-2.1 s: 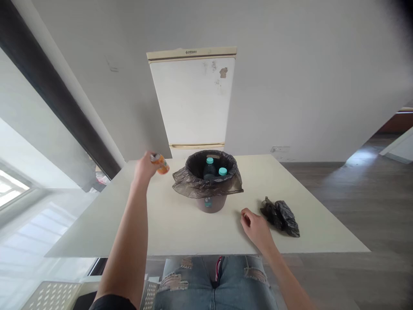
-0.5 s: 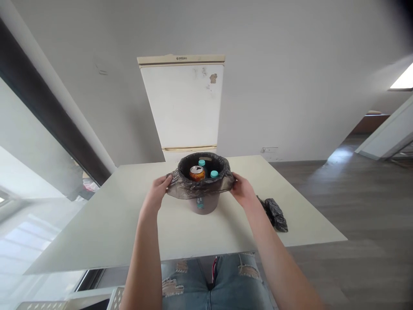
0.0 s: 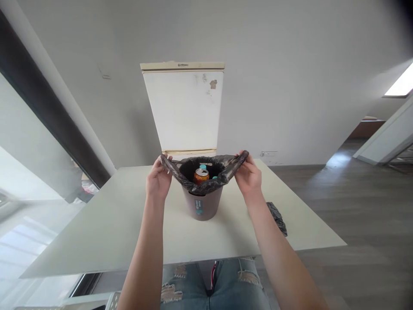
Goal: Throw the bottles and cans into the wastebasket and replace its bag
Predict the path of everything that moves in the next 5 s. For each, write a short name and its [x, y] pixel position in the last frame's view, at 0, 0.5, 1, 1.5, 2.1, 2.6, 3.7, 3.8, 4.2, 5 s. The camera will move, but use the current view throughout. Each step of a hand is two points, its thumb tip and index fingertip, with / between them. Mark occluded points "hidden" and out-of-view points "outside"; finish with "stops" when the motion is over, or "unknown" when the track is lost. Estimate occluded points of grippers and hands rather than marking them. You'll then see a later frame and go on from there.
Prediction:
black trash bag with bottles and cans: [203, 177] [205, 176] [204, 172] [201, 169] [205, 168] [205, 168] [204, 171] [204, 173] [203, 175] [200, 175]
left hand: [166, 164]/[165, 157] [169, 161]/[165, 165] [160, 151]/[162, 165] [165, 161]/[173, 169] [160, 156]/[165, 158] [176, 153]/[181, 156] [203, 155]/[202, 155] [204, 157]/[204, 157] [198, 154]/[199, 153] [199, 164]/[197, 165]
right hand: [243, 159]/[245, 154] [244, 157]/[244, 158] [244, 147]/[243, 154] [238, 158]/[228, 169] [252, 155]/[254, 157] [237, 173]/[234, 166] [202, 152]/[209, 152] [200, 156]/[209, 153] [201, 161]/[208, 162] [203, 161]/[203, 165]

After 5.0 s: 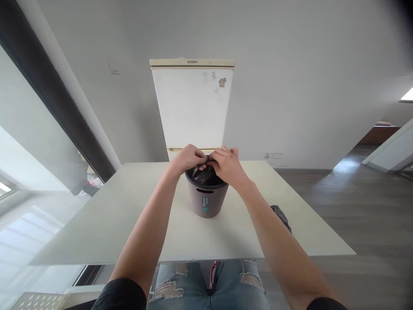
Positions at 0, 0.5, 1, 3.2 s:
left hand: [207, 163]/[205, 164] [191, 157]/[190, 157] [191, 152]/[190, 153] [201, 207]/[191, 199]
right hand: [211, 160]/[210, 164] [224, 163]/[228, 169] [221, 161]/[223, 164] unknown

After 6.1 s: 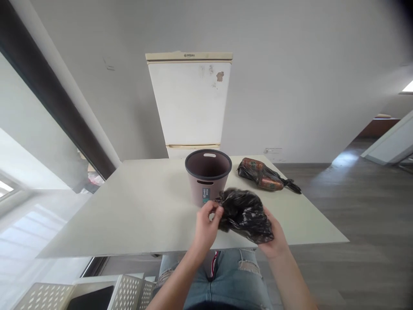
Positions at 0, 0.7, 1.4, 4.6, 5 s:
empty black trash bag: [245, 215] [219, 225] [238, 216] [196, 200] [204, 187]
left hand: [221, 207]/[221, 214] [196, 183]/[199, 193] [216, 213]/[216, 215] [172, 206]/[172, 200] [173, 224]/[158, 211]
right hand: [257, 207]/[254, 205] [230, 216]/[232, 209] [284, 198]/[290, 194] unknown

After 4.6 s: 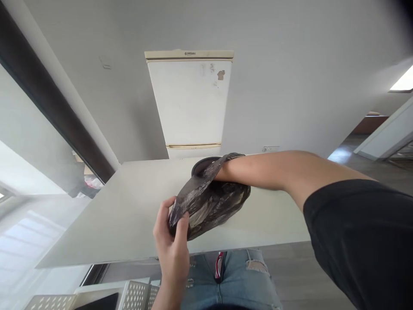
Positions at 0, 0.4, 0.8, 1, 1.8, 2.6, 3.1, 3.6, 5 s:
black trash bag with bottles and cans: [276, 176] [276, 176] [276, 176] [276, 176] [276, 176] [276, 176] [264, 172] [270, 182] [269, 207]
empty black trash bag: [208, 201] [214, 186] [217, 178] [216, 179] [216, 184] [216, 185] [216, 188] [220, 179] [262, 157]
mauve plastic wastebasket: [201, 167] [201, 167] [201, 167] [201, 167] [219, 205] [218, 206] [217, 207] [221, 197] [259, 172]
left hand: [186, 208]/[184, 202] [190, 228]/[176, 215] [200, 175]/[196, 167] [198, 176]/[194, 170] [203, 201]/[190, 181] [202, 207]/[191, 184] [213, 219]/[198, 194] [216, 209]/[202, 185] [257, 180]/[243, 159]

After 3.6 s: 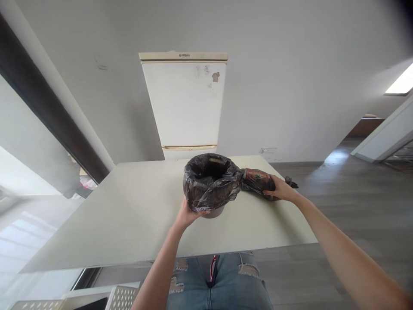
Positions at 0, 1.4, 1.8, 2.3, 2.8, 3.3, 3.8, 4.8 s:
black trash bag with bottles and cans: [261, 184] [260, 210] stops
empty black trash bag: [211, 182] [256, 158] stops
mauve plastic wastebasket: [211, 200] [252, 173] [252, 175] stops
left hand: [208, 211]/[195, 188] [249, 182]/[236, 160] unknown
right hand: [264, 190]/[264, 176] [273, 220]/[265, 201] [273, 218]/[266, 200] [274, 214]/[272, 194] [203, 202]/[203, 206] [202, 202]/[202, 206] [202, 202]/[202, 206] [288, 191]/[290, 194]

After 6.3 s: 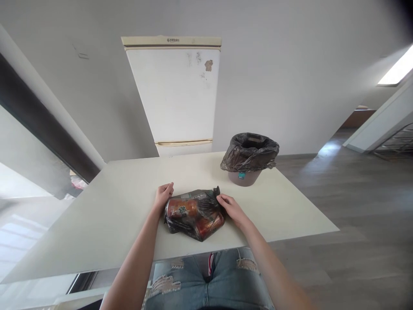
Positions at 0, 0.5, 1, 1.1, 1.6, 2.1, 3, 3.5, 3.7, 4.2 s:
black trash bag with bottles and cans: [194, 214] [195, 211] [196, 210] [196, 210] [196, 210] [196, 211] [201, 206] [202, 198] [202, 201] [204, 205]
left hand: [175, 184]/[170, 194] [174, 183]/[169, 194] [175, 183]/[169, 194] [175, 183]/[169, 194] [174, 184]/[169, 194] [175, 184]/[169, 195] [205, 181]/[205, 181] [183, 179]/[185, 183] [182, 178]/[185, 182] [190, 186]/[190, 180]
right hand: [217, 197]/[219, 203] [221, 200]/[223, 193] [221, 198]/[225, 193] [221, 198]/[225, 193] [222, 198]/[225, 193] [222, 198]/[225, 194] [214, 182]/[213, 167] [214, 177]/[219, 172] [214, 175]/[211, 175] [210, 180]/[210, 183]

